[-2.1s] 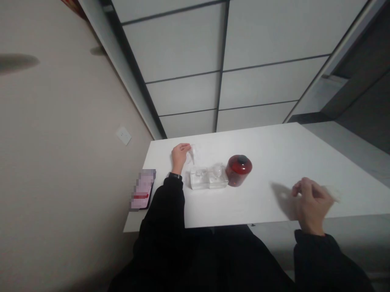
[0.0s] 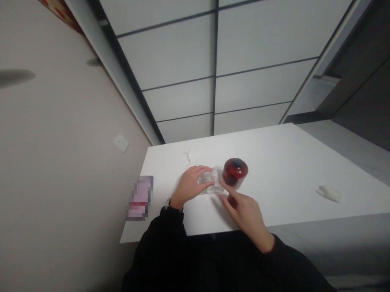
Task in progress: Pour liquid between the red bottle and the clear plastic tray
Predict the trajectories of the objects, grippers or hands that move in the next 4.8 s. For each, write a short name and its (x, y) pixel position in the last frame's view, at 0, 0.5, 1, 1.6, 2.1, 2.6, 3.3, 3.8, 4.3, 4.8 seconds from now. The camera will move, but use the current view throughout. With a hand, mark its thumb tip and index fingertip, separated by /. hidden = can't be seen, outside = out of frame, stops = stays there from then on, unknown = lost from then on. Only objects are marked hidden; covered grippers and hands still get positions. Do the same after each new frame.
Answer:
left hand: (215, 183)/(214, 171) (217, 187)/(217, 163) (219, 188)/(216, 163) (219, 189)/(217, 169) (217, 189)/(216, 167) (217, 190)/(215, 162) (216, 189)/(208, 155) (215, 188)/(208, 156) (217, 189)/(209, 155) (218, 188)/(214, 162)

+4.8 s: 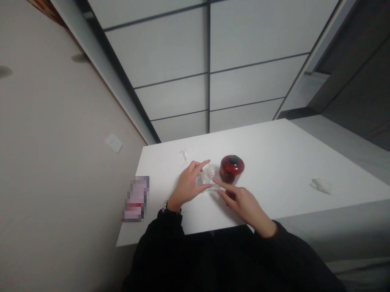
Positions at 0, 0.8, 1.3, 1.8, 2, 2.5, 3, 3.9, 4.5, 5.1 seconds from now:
red bottle: (232, 169) (232, 169) (232, 169) (232, 169) (232, 169) (232, 169) (231, 169) (230, 171) (269, 167) (272, 172)
small black bottle cap: (233, 159) (233, 159) (233, 159) (233, 159) (233, 159) (233, 159) (233, 159) (234, 156) (222, 148) (224, 157)
white pump dispenser top: (210, 171) (210, 172) (205, 160) (204, 155) (202, 153) (197, 153) hidden hidden hidden hidden
left hand: (215, 185)/(210, 160) (214, 181)/(216, 164) (209, 168)/(210, 151) (208, 160)/(207, 149) (205, 158)/(204, 147) (199, 149)/(200, 144) (237, 163)/(250, 155) (239, 162)/(238, 158) (221, 153)/(227, 151) (222, 150)/(227, 139)
right hand: (218, 192)/(213, 180) (219, 193)/(213, 180) (219, 193)/(214, 180) (219, 194)/(213, 180) (225, 196)/(218, 178) (254, 195)/(246, 184) (234, 176)/(237, 153) (230, 175)/(232, 153) (268, 170)/(277, 152) (269, 176)/(277, 155)

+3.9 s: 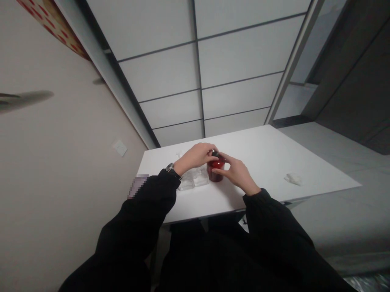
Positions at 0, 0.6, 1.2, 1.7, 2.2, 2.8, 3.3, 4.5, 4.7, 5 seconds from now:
red bottle: (216, 168) (247, 163) (248, 166) (265, 175) (209, 187) stops
left hand: (217, 157)/(218, 155) (209, 153)/(214, 152) (206, 149)/(210, 141) (186, 187)/(175, 166) (186, 190)/(178, 176) (188, 193)/(183, 170) (191, 188)/(186, 165) (193, 186)/(195, 161) stops
right hand: (213, 169)/(216, 152) (244, 165)/(251, 150) (243, 169)/(250, 152) (260, 177)/(272, 160) (203, 195)/(208, 173) stops

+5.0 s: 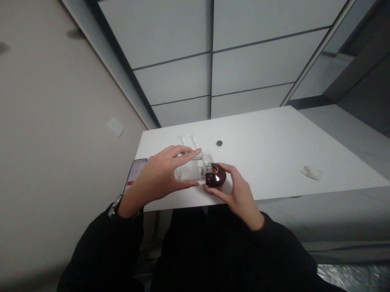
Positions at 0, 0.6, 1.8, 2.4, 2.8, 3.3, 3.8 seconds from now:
left hand: (198, 182)/(201, 151) (199, 181)/(200, 151) (197, 179)/(200, 155) (197, 178)/(201, 155) (197, 175)/(201, 155) stops

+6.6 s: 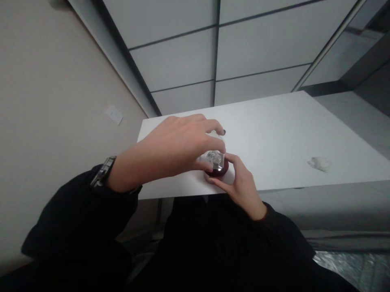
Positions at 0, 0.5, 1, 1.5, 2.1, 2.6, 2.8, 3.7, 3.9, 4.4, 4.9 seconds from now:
red bottle: (218, 169) (217, 171) (214, 174) (215, 173) (214, 173) (216, 172) (215, 173) (214, 170) (214, 172) (214, 167) (229, 164)
clear square plastic bottle: (213, 157) (219, 160) (214, 163) (211, 162) (212, 161) (216, 161) (216, 161) (218, 160) (215, 161) (179, 154) (177, 154)
left hand: (214, 162)/(217, 155) (219, 162)/(220, 157) (215, 163)/(224, 159) (219, 162)/(222, 157) (221, 166)/(225, 157) (225, 163)/(226, 158) (225, 158)/(225, 156) (231, 157)/(231, 151) (227, 165)/(228, 151) (188, 167)/(193, 135) (176, 160)/(173, 144)
right hand: (208, 177)/(219, 157) (208, 177)/(220, 158) (208, 180)/(220, 160) (208, 180)/(221, 164) (209, 181)/(221, 161) (208, 180)/(221, 163) (208, 177)/(220, 163) (208, 178)/(220, 157) (208, 178)/(220, 159) (209, 176)/(218, 156) (223, 171)/(237, 152)

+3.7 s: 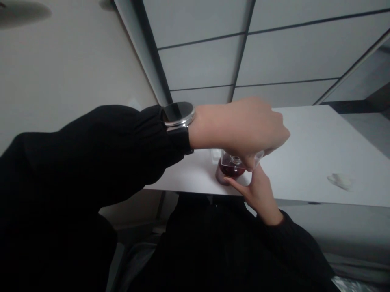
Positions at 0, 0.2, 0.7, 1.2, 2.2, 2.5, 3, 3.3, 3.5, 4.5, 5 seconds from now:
red bottle: (230, 169) (230, 170) (231, 166) (246, 165) (303, 152) (276, 152) (234, 159) (230, 160) stops
clear square plastic bottle: (241, 157) (237, 158) (200, 147) (192, 149) (194, 148) (194, 148) hidden hidden hidden hidden hidden
clear square plastic bottle: (216, 155) (216, 155) (216, 155) (216, 155) (224, 159) (222, 163) (205, 154) (203, 152) (205, 151) (206, 147) (206, 146)
left hand: (256, 155)/(255, 150) (251, 162)/(252, 150) (207, 161)/(217, 130) (191, 155)/(189, 139) (229, 167)/(221, 138) (226, 172)/(219, 151) (214, 164)/(201, 134) (212, 162)/(208, 134) (213, 161)/(212, 134) (217, 158)/(221, 131) (216, 158)/(221, 129)
right hand: (224, 175)/(237, 158) (224, 175)/(237, 159) (224, 174)/(236, 156) (240, 171)/(255, 154) (294, 154)/(324, 143) (268, 156)/(291, 142) (228, 168)/(240, 149) (224, 170)/(235, 150) stops

